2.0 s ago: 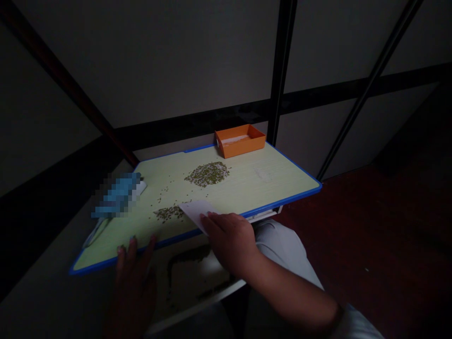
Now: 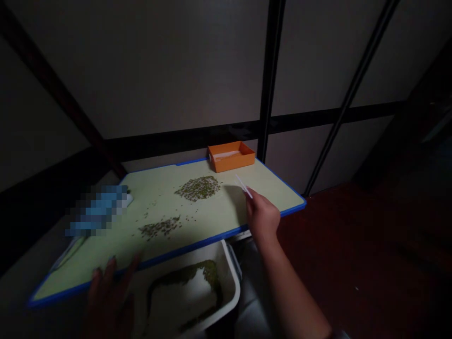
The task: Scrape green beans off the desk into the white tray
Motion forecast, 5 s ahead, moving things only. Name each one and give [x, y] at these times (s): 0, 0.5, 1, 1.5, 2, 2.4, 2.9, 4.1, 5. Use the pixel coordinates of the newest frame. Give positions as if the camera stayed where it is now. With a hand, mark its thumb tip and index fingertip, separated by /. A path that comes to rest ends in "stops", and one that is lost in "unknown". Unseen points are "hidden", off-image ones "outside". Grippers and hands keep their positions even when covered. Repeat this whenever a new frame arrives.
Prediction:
white plastic scraper card: [244, 187] [215, 198] [209, 202] [213, 207] [208, 214] [192, 230] [177, 244] [218, 212] [181, 240]
right hand: [248, 197]/[245, 189] [223, 195]/[223, 200] [217, 197]/[221, 203] [223, 201]/[227, 206] [219, 206]/[223, 213] [202, 222]/[206, 229] [190, 239]/[189, 247] [227, 200]/[230, 209] [191, 253]/[177, 247]

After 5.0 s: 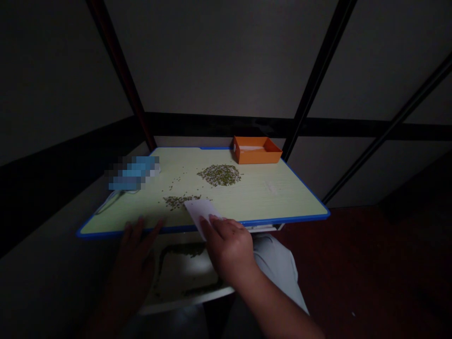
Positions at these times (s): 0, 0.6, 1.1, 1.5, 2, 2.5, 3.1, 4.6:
white plastic scraper card: [204, 216] [211, 210] [225, 200] [221, 192] [257, 182] [238, 183] [229, 193] [216, 217]
right hand: [211, 229]/[200, 221] [217, 226]/[208, 216] [230, 215]/[223, 204] [222, 206]/[218, 195] [258, 194]/[254, 182] [248, 192]/[241, 187] [239, 196]/[233, 197] [226, 219]/[221, 223]

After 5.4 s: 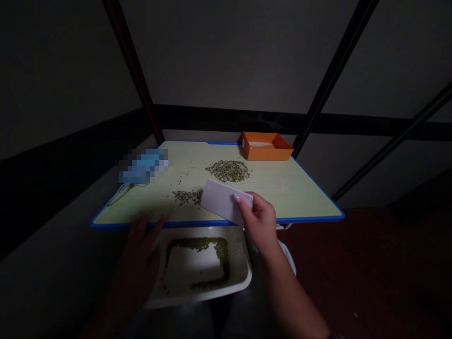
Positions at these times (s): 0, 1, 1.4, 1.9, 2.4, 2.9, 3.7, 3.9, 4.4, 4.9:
white plastic scraper card: [225, 202] [203, 200] [196, 200] [195, 203] [195, 202] [199, 199] [194, 202] [194, 203] [195, 202] [190, 209]
left hand: [157, 242]/[163, 219] [134, 250]/[136, 225] stops
right hand: [237, 197]/[234, 205] [213, 196]/[214, 203] [205, 197]/[205, 202] [204, 200]/[204, 205] [204, 200]/[204, 207] [207, 198]/[208, 202] [203, 200]/[203, 207] [203, 199]/[203, 207] [204, 198]/[206, 204] [200, 202]/[203, 212]

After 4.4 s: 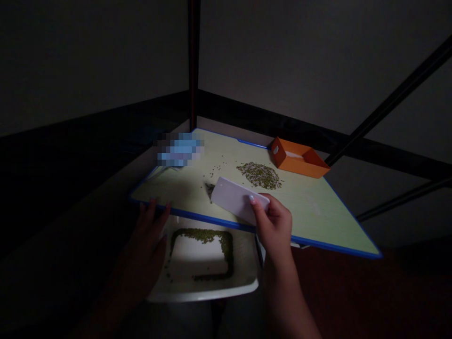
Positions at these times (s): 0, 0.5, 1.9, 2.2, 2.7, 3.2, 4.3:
white plastic scraper card: [238, 200] [234, 206] [196, 217] [212, 222] [234, 223] [250, 217] [252, 212]
left hand: [164, 233]/[168, 207] [165, 232]/[170, 207] [161, 228]/[162, 208] [165, 226]/[162, 205] [168, 225]/[162, 203] stops
right hand: [251, 199]/[247, 205] [248, 202]/[245, 212] [185, 244]/[183, 223] [206, 247]/[201, 229] [232, 246]/[226, 232] [249, 238]/[242, 224] [248, 232]/[242, 214]

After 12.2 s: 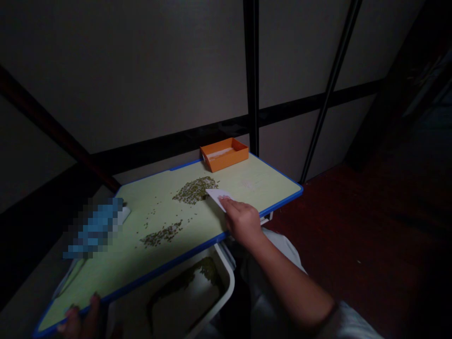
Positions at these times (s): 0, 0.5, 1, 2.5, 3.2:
white plastic scraper card: [220, 199] [206, 204] [204, 213] [214, 223] [200, 235]
right hand: [228, 213]/[218, 200] [218, 207]/[209, 206] [215, 212]/[207, 215] [221, 212]/[220, 214] [208, 219]/[208, 223]

